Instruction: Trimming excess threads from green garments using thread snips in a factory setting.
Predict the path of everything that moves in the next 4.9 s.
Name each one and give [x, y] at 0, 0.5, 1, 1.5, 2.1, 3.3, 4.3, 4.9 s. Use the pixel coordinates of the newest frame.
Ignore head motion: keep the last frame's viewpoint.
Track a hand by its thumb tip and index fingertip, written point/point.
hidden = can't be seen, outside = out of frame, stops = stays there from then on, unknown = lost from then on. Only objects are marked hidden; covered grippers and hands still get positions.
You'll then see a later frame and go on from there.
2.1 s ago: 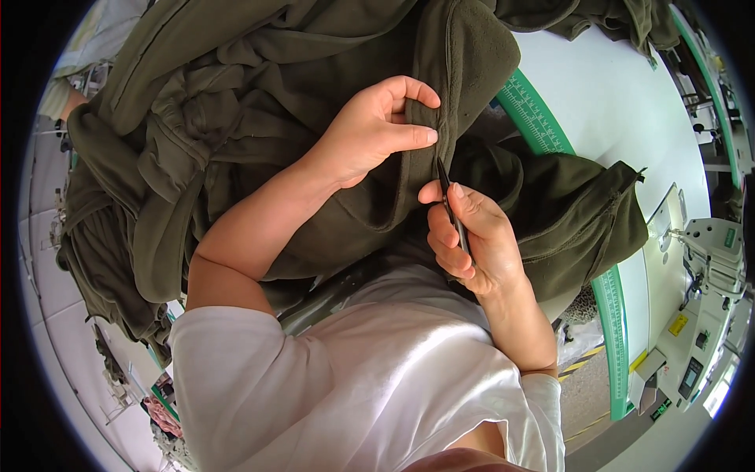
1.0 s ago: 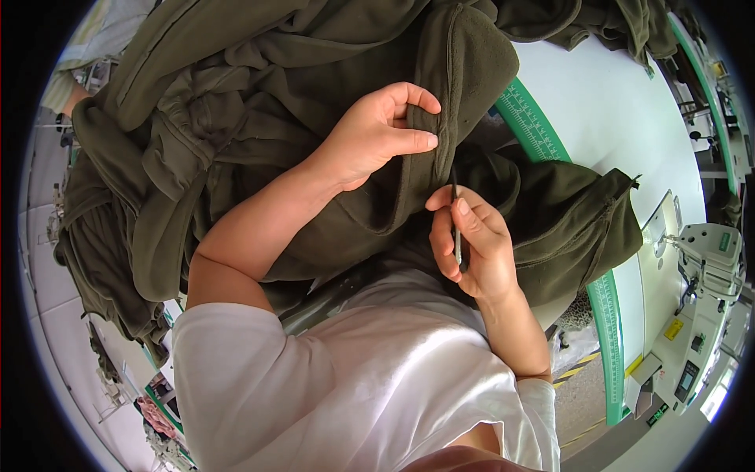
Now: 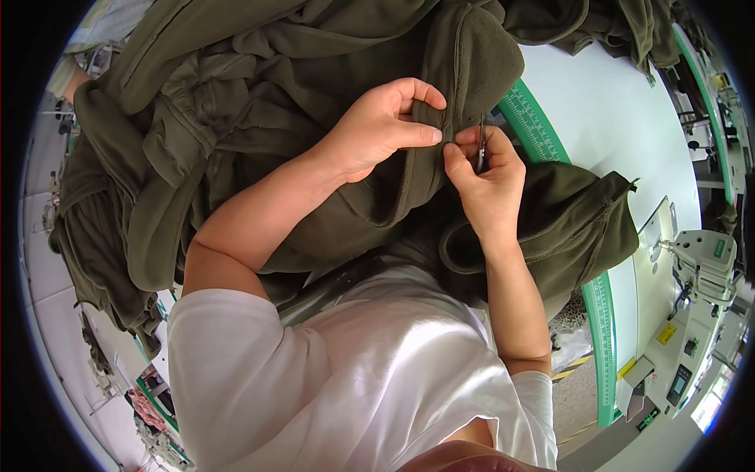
black thread snips: [481, 151] [482, 160] [469, 157] [469, 149] [464, 157] [502, 207] [516, 209] [510, 202]
olive green fleece garment: [359, 104] [358, 101] [364, 99] [367, 96] [376, 91] [406, 117] [405, 121] [393, 123]
left hand: [438, 136]/[441, 107] [436, 134]/[439, 107] [438, 136]/[430, 111] [427, 95]/[433, 79] [435, 111]/[452, 105] [459, 174]/[476, 154] [475, 170]/[476, 162] [474, 155]/[468, 159]
right hand: [448, 150]/[457, 144] [449, 159]/[458, 146] [438, 150]/[446, 157] [434, 146]/[440, 154] [435, 158]/[462, 136] [504, 188]/[496, 187] [493, 176]/[490, 201] [487, 171]/[482, 191]

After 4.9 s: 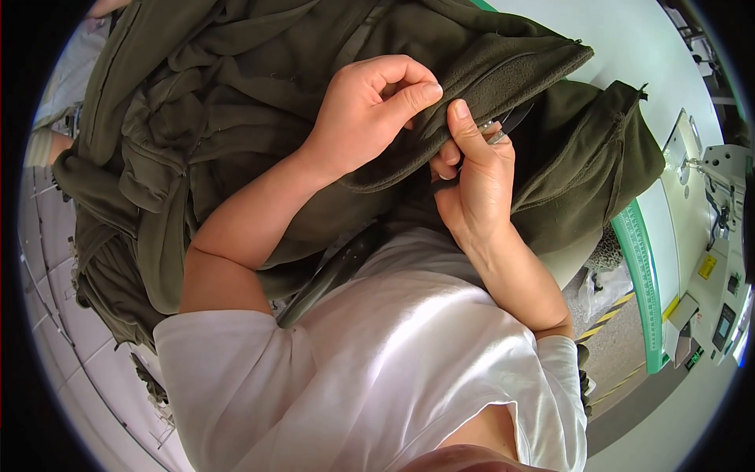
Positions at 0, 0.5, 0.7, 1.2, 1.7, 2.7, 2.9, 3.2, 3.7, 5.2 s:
black thread snips: [495, 132] [502, 134] [503, 129] [518, 124] [505, 143] [492, 179] [496, 185] [543, 210] [652, 160] [681, 231]
olive green fleece garment: [334, 80] [336, 81] [336, 78] [338, 77] [350, 75] [342, 34] [325, 18] [279, 31] [238, 52] hidden
left hand: [437, 88]/[434, 94] [445, 112]/[440, 94] [448, 123]/[441, 97] [451, 149]/[441, 125] [420, 234]/[421, 196] [353, 70]/[408, 56] [320, 74]/[365, 60] [290, 71]/[299, 49] [216, 68]/[196, 33] [602, 114]/[613, 96]
right hand: [460, 102]/[458, 126] [470, 101]/[469, 120] [465, 105]/[467, 122] [489, 88]/[493, 108] [506, 102]/[510, 120] [468, 158]/[452, 139] [459, 196]/[438, 179] [503, 199]/[490, 184] [634, 134]/[628, 115] [679, 207]/[683, 194]

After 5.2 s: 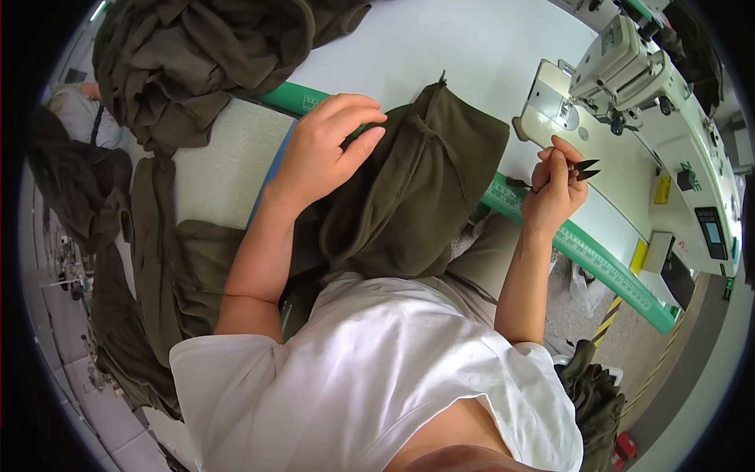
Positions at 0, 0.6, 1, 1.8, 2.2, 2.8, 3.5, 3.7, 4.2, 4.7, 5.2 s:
black thread snips: [572, 173] [438, 136] [513, 147] [511, 160] [523, 164] [516, 163] [555, 197] [496, 202] [502, 185] stops
olive green fleece garment: [401, 189] [408, 204] [417, 201] [431, 207] [437, 207] [442, 217] [435, 226] stops
left hand: [374, 131]/[377, 112] [408, 141]/[399, 126] [433, 115]/[445, 111] [462, 143]/[472, 145] [472, 144]/[482, 152] [477, 160]/[479, 150] [479, 171]/[483, 145] [478, 166]/[484, 140] [483, 168]/[487, 139] stops
right hand: [556, 152]/[554, 137] [438, 140]/[441, 132] [488, 148]/[483, 146] [478, 163]/[485, 169] [498, 164]/[497, 172] [503, 156]/[498, 173] [550, 187]/[540, 177] [497, 206]/[501, 202] [498, 192]/[504, 193] stops

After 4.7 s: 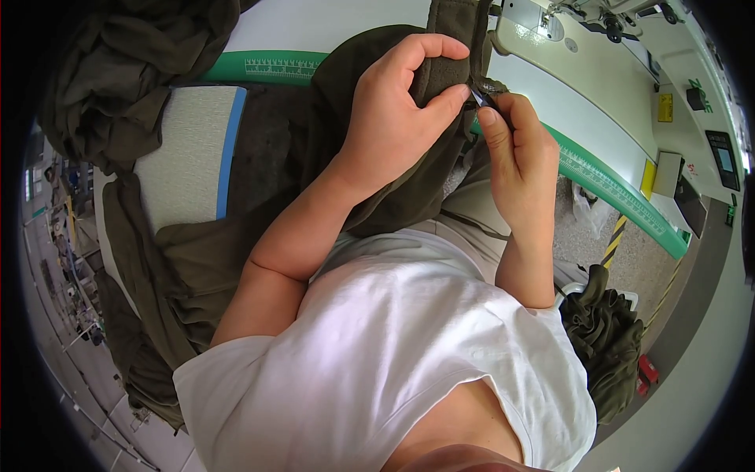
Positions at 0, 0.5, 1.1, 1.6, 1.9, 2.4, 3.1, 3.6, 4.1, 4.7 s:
black thread snips: [487, 105] [488, 102] [547, 139] [531, 85] [531, 81] [514, 98] [541, 106] [526, 125] [516, 102] [510, 132]
olive green fleece garment: [416, 171] [416, 169] [417, 170] [422, 172] [423, 171] [420, 166] [417, 159] [425, 161] [431, 153] [433, 160]
left hand: [458, 92]/[458, 56] [461, 93]/[462, 55] [461, 95]/[461, 57] [470, 100]/[475, 65] [469, 97]/[468, 64] [456, 110]/[445, 96] [442, 104]/[433, 102] [462, 96]/[460, 108] [470, 86]/[482, 96] [475, 91]/[476, 100]
right hand: [483, 112]/[492, 116] [481, 108]/[490, 117] [501, 106]/[516, 103] [501, 75]/[507, 68] [502, 71]/[502, 65] [495, 100]/[495, 93] [514, 91]/[516, 93] [496, 113]/[502, 107] [488, 101]/[483, 108] [502, 134]/[520, 133]

